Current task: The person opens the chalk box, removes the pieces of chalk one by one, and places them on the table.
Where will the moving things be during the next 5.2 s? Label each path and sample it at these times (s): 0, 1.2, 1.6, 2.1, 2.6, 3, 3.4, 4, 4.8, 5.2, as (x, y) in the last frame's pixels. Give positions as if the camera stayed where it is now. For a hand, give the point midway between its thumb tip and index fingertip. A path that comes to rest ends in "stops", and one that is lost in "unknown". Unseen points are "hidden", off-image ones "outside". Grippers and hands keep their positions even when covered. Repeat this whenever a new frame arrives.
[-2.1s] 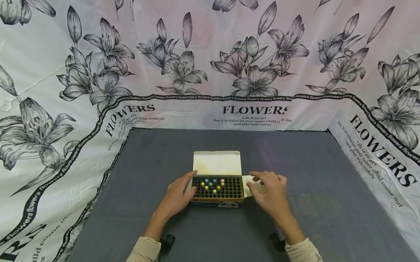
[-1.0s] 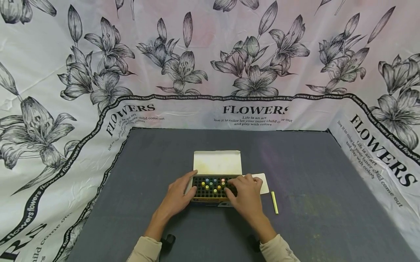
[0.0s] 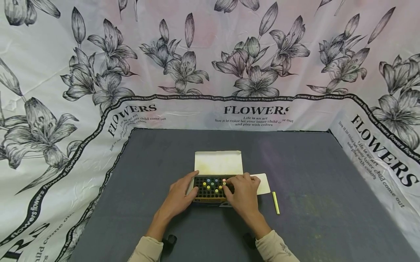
yellow-green chalk stick: (224, 184) (224, 183) (225, 182) (225, 182) (235, 178) (247, 176) (262, 176) (279, 179) (286, 202) (285, 204)
right hand: (227, 184) (227, 182) (227, 182) (228, 181) (240, 176) (254, 172) (271, 170) (286, 172) (288, 190) (285, 193)

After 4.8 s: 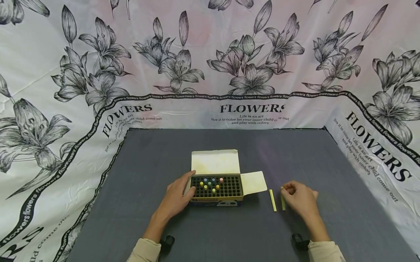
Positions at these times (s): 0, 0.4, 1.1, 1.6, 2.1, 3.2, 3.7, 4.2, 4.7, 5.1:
right hand: (285, 187) (282, 191) (280, 192) (281, 189) (278, 174) (229, 178) (226, 180) stops

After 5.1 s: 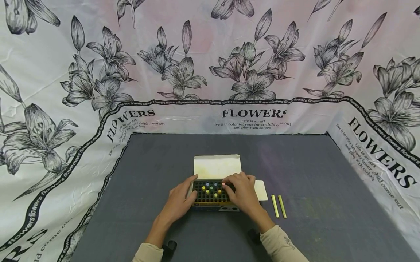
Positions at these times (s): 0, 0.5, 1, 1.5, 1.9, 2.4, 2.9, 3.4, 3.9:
pink chalk stick: (224, 184) (224, 183) (224, 183) (224, 182) (225, 183) (230, 181) (243, 179) (264, 179) (278, 186)
right hand: (225, 184) (225, 183) (225, 182) (227, 181) (228, 179) (234, 175) (250, 172) (271, 169) (282, 175)

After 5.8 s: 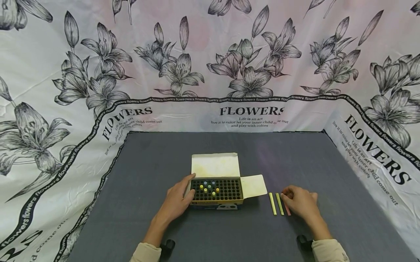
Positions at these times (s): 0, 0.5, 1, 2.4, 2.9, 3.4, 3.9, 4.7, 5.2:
orange-yellow chalk stick: (217, 190) (217, 190) (217, 190) (217, 190) (217, 190) (217, 189) (217, 188) (219, 186) (223, 183)
right hand: (284, 193) (284, 191) (274, 176) (221, 189) (220, 190) (218, 189) (218, 188) (222, 183) (228, 178)

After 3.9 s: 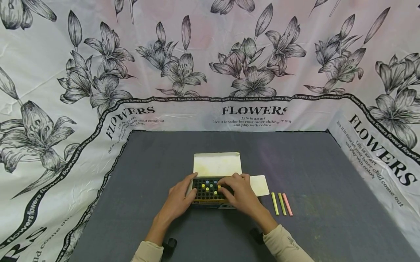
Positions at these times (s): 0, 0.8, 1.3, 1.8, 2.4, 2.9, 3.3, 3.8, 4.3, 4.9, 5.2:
orange-yellow chalk stick: (219, 188) (222, 186) (226, 182) (234, 180) (249, 179) (270, 174) (285, 181) (294, 193) (297, 205) (293, 204) (293, 204)
right hand: (221, 187) (225, 182) (231, 178) (240, 175) (254, 172) (276, 166) (289, 171) (294, 183) (294, 194) stops

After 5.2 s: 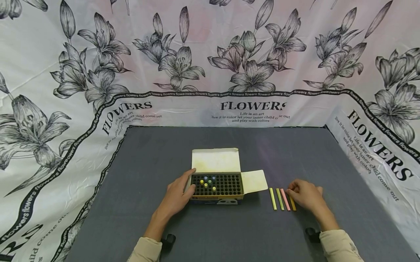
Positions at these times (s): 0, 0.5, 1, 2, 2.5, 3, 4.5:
right hand: (290, 190) (291, 187) (289, 171) (254, 170) (230, 179) (218, 189) (216, 187)

